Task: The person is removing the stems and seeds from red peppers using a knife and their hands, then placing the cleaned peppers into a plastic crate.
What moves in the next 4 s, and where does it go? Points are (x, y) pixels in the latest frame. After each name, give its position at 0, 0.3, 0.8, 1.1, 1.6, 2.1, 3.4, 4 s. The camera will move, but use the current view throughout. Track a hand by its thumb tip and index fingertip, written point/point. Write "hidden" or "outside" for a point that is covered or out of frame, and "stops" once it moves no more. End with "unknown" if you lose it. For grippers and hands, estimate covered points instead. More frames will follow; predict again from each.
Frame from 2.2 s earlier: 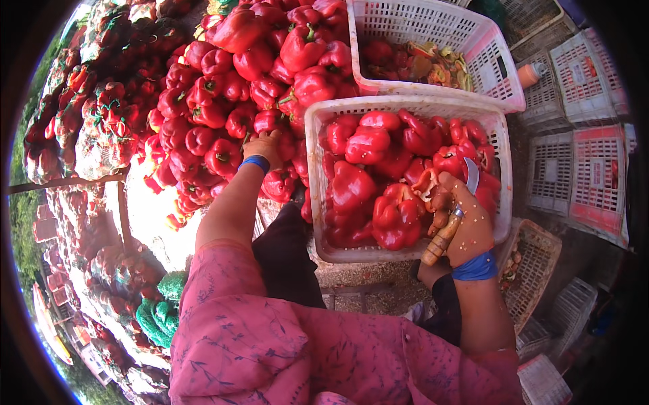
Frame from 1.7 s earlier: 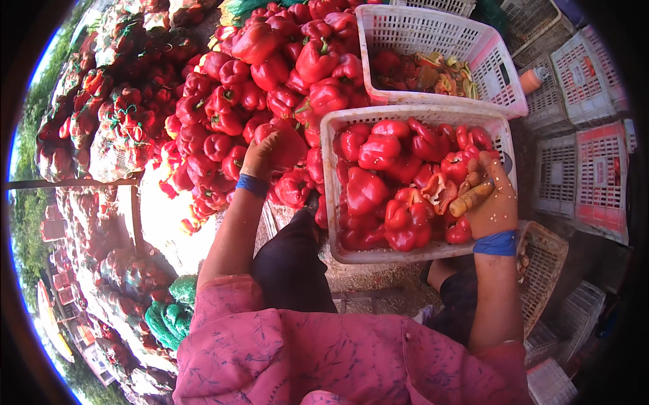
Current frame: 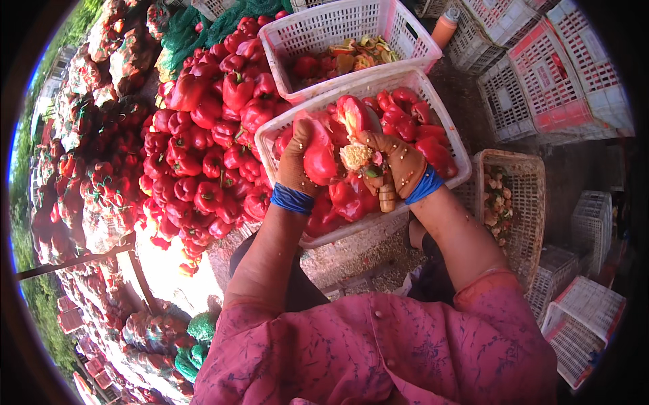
curved knife with wooden handle: (381, 162) (395, 130) (422, 125) (411, 134) (388, 156) (398, 147) (403, 138) (374, 147)
red bell pepper: (333, 144) (361, 128) (394, 93) (389, 86) (367, 119) (376, 114) (360, 140) hidden
red bell pepper: (258, 114) (258, 114) (258, 114) (258, 114) (258, 114) (258, 114) (256, 117) (332, 128)
left hand: (298, 119)/(327, 112) (306, 126)/(312, 126) (297, 140)/(268, 140) (295, 138)/(265, 141) (380, 166)/(357, 134) (357, 154)/(356, 125) (255, 103)/(243, 106) (341, 145)/(311, 101)
right hand: (362, 136)/(344, 141) (380, 145)/(390, 135) (393, 113)/(396, 108) (396, 104)/(389, 116) (372, 131)/(364, 141) (381, 117)/(377, 132) (396, 115)/(382, 120) (345, 144)/(338, 127)

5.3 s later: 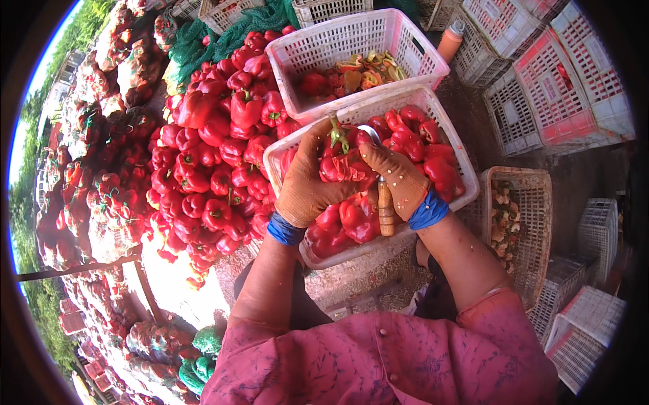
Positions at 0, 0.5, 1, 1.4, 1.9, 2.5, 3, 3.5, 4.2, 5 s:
curved knife with wooden handle: (381, 178) (398, 179) (399, 191) (398, 118) (400, 190) (415, 193) (531, 194) (530, 220) (498, 192) (357, 182)
red bell pepper: (345, 160) (363, 180) (360, 173) (309, 164) (362, 168) (395, 175) (413, 129) (421, 114) hidden hidden
red bell pepper: (245, 108) (245, 108) (245, 108) (245, 108) (245, 108) (245, 108) (245, 108) (245, 108) (244, 100) (315, 159)
left hand: (361, 180)/(332, 122) (359, 188)/(356, 154) (345, 198)/(350, 138) (298, 155)/(302, 135) (379, 182)/(357, 163) (403, 194)/(395, 155) (425, 124)/(399, 100) (417, 111)/(407, 105) (261, 109)/(244, 92) (334, 177)/(296, 135)
right hand: (369, 143)/(356, 156) (375, 165)/(365, 167) (390, 149)/(372, 161) (385, 122)/(398, 106) (377, 166)/(372, 165) (404, 173)/(401, 176) (516, 189)/(520, 183) (527, 208)/(523, 203) (492, 158)/(486, 160) (337, 176)/(350, 188)

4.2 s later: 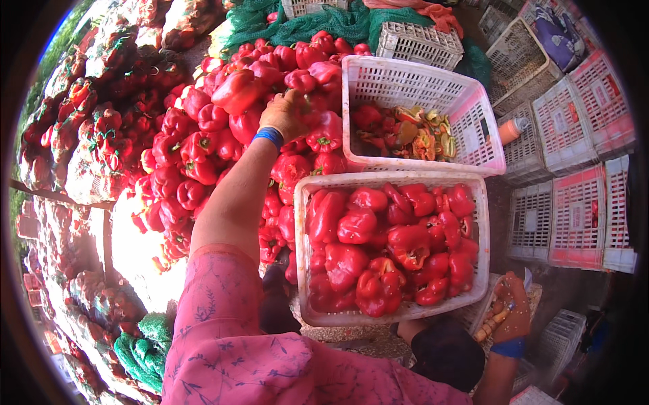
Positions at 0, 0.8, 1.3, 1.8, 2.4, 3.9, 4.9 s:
curved knife with wooden handle: (508, 308) (408, 277) (423, 262) (427, 265) (447, 286) (447, 289) (435, 274)
red bell pepper: (294, 106) (387, 249) (383, 223) (408, 247) (427, 252) (421, 271) (377, 266)
left hand: (308, 125)/(297, 97) (392, 268)/(378, 212) (370, 227)/(361, 186) (388, 238)/(409, 231) (416, 271)/(416, 227) (423, 288)/(427, 242) (371, 255)/(385, 243)
right hand: (518, 278)/(509, 275) (398, 271)/(393, 274) (407, 266)/(411, 228) (392, 280)/(432, 223) (416, 285)/(428, 238) (429, 266)/(421, 256) (417, 258)/(417, 247)

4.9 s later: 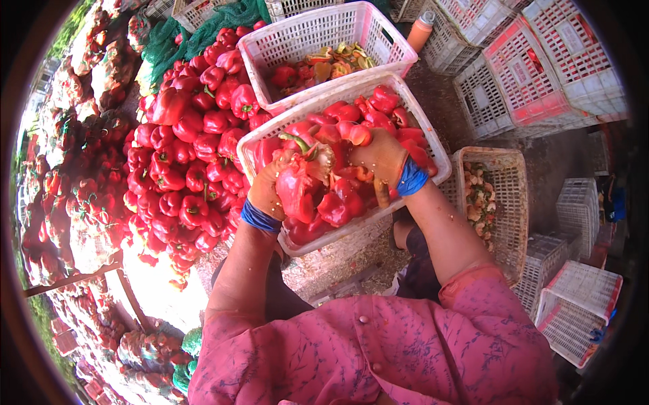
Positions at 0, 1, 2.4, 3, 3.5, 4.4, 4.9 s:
curved knife with wooden handle: (375, 164) (390, 191) (428, 168) (453, 164) (511, 215) (384, 185) (356, 170)
red bell pepper: (312, 174) (354, 168) (356, 162) (352, 161) (348, 145) hidden hidden
red bell pepper: hidden hidden hidden hidden hidden (165, 223) (165, 204)
left hand: (295, 163)/(310, 153) (365, 172)/(339, 145) (381, 192)/(366, 159) (382, 182)/(384, 159) (357, 140)/(343, 129) (171, 215)/(162, 230) (163, 206)/(152, 197)
right hand: (349, 155)/(347, 148) (366, 161)/(360, 165) (431, 119)/(422, 131) (472, 118)/(454, 129) (507, 181)/(510, 182) (368, 145)/(360, 156) (353, 128)/(331, 140)

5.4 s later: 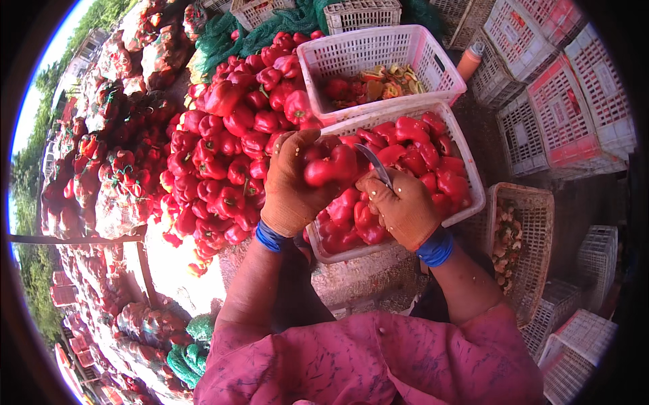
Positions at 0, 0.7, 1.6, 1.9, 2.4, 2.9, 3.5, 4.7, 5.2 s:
curved knife with wooden handle: (386, 184) (388, 179) (410, 174) (417, 175) (409, 170) (424, 182) (510, 140) (335, 205) (372, 204)
red bell pepper: (329, 164) (350, 159) (375, 152) (378, 157) (375, 157) (388, 166) (472, 119) (265, 155) (345, 186)
left hand: (337, 182)/(316, 135) (356, 174)/(345, 133) (374, 158)/(377, 140) (369, 160)/(377, 150) (374, 168)/(375, 159) (380, 179)/(375, 162) (317, 158)/(310, 149) (252, 142)/(254, 138) (347, 164)/(353, 156)
right hand: (367, 180)/(364, 190) (369, 180)/(371, 195) (385, 165)/(382, 156) (398, 170)/(389, 166) (381, 173)/(389, 151) (414, 157)/(408, 164) (471, 125)/(475, 121) (329, 206)/(332, 199) (354, 202)/(352, 169)

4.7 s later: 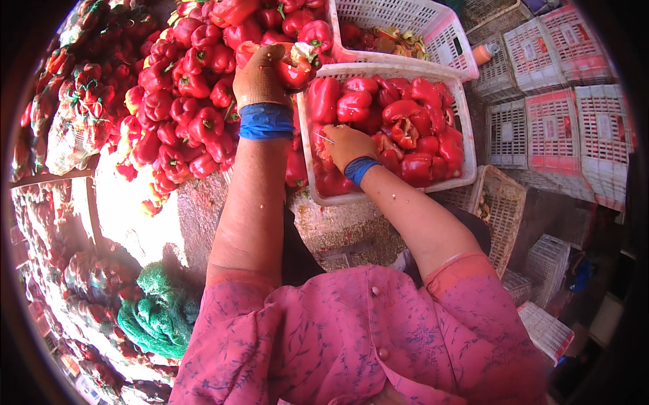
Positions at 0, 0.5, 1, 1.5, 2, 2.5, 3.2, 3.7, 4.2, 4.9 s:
curved knife with wooden handle: (335, 144) (412, 145) (415, 135) (505, 181) (512, 207) (437, 158) (405, 161) (385, 124) (413, 122) (408, 139)
red bell pepper: (289, 67) (379, 121) (384, 121) (399, 125) hidden hidden hidden hidden hidden hidden
red bell pepper: (206, 125) (206, 125) (206, 125) (206, 125) (206, 125) (207, 125) (215, 123) (301, 78) (366, 68) (383, 104)
left hand: (281, 49)/(280, 46) (380, 100)/(384, 95) (377, 110)/(383, 113) (401, 151)/(408, 125) (387, 74)/(365, 60) (216, 133)/(189, 129) (224, 125)/(195, 123) (287, 81)/(293, 73) (350, 67)/(364, 60) (381, 109)/(377, 94)
right hand: (329, 143)/(332, 137) (392, 139)/(402, 104) (411, 125)/(401, 134) (512, 161)/(496, 159) (520, 178)/(513, 181) (432, 130)/(425, 135) (394, 135)/(390, 143) (369, 120)/(368, 126) (411, 115)/(407, 114) (406, 115)/(400, 101)

